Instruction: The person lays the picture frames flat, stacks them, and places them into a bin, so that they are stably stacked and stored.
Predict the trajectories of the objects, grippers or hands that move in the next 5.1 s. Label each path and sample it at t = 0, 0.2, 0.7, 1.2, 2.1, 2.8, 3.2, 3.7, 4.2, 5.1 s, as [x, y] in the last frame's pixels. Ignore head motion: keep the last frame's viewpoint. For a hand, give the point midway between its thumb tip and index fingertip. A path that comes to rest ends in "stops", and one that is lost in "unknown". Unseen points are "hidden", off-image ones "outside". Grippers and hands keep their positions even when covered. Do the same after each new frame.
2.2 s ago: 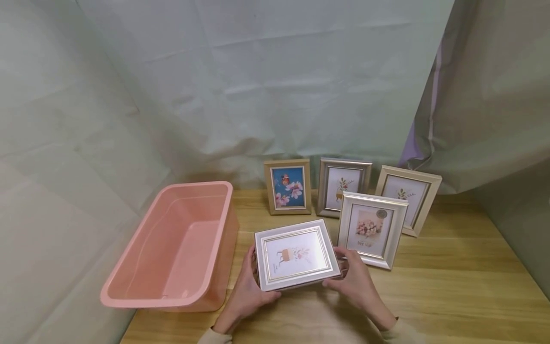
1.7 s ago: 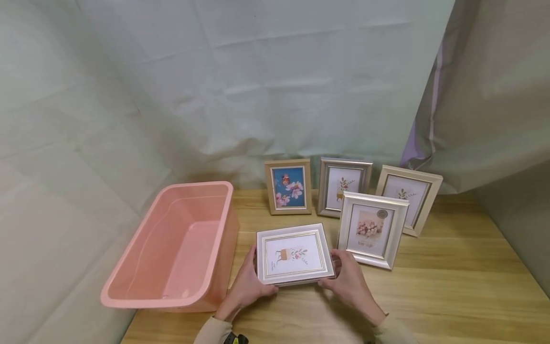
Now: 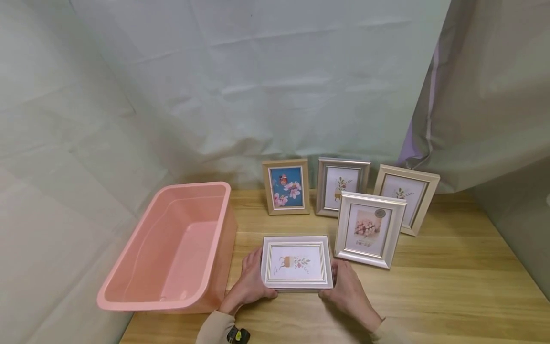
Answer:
white picture frame with pink bouquet print: [369, 229] [369, 229] [369, 229] [369, 229] [369, 231] [369, 231] [369, 229] [368, 221] [357, 226] [350, 237]
left hand: [262, 272] [262, 272] [260, 268] [266, 258] [316, 258] [320, 258] [313, 257] [306, 251] [306, 245] [295, 244]
right hand: [317, 281] [316, 281] [331, 262] [369, 221] [387, 210] [386, 213] [390, 213] [395, 214] [393, 228] [382, 240]

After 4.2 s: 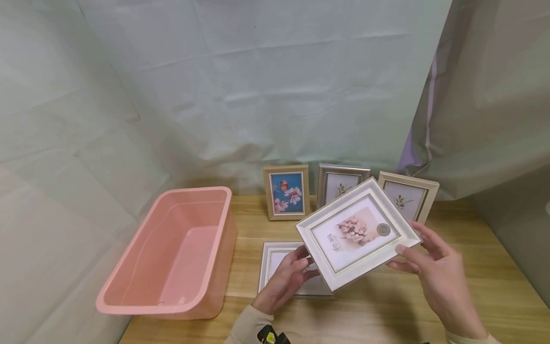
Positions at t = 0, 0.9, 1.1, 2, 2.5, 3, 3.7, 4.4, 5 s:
white picture frame with pink bouquet print: [358, 232] [350, 243] [347, 242] [319, 247] [306, 251] [298, 259] [294, 262] stops
left hand: [306, 251] [295, 249] [292, 253] [278, 263] [264, 266] [259, 269] [258, 271] stops
right hand: [393, 234] [382, 246] [376, 245] [348, 257] [331, 270] [320, 280] [316, 284] [317, 285] [321, 274]

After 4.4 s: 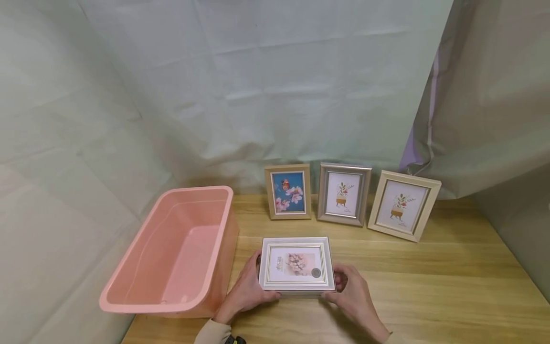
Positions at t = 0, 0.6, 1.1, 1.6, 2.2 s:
left hand: [261, 273] [259, 273] [258, 276] [260, 260] [270, 251]
right hand: [318, 284] [322, 273] [317, 229] [302, 197] [290, 178]

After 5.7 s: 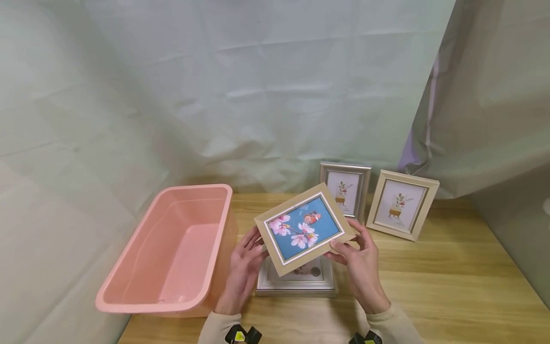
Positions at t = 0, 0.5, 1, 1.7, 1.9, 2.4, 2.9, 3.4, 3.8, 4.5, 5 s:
wooden picture frame with blue floral print: [304, 229] [306, 232] [302, 238] [300, 250] [299, 252] [298, 256] stops
left hand: [254, 236] [264, 255] [261, 255] [260, 263] [260, 263] [259, 267] [258, 267] [259, 268] [260, 268] [255, 271] [255, 272]
right hand: [330, 232] [331, 237] [324, 244] [323, 266] [322, 269] [319, 275] [317, 275] [317, 274] [317, 274] [333, 243] [356, 185]

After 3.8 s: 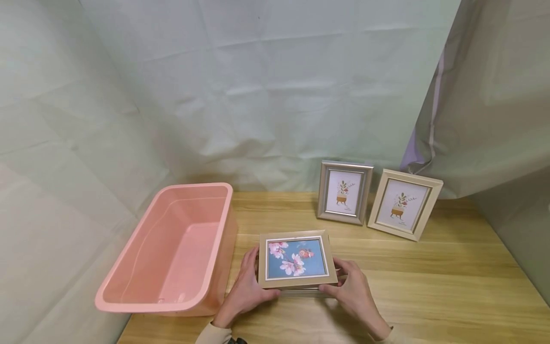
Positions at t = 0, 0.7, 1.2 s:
right hand: [317, 275] [333, 245] [357, 186]

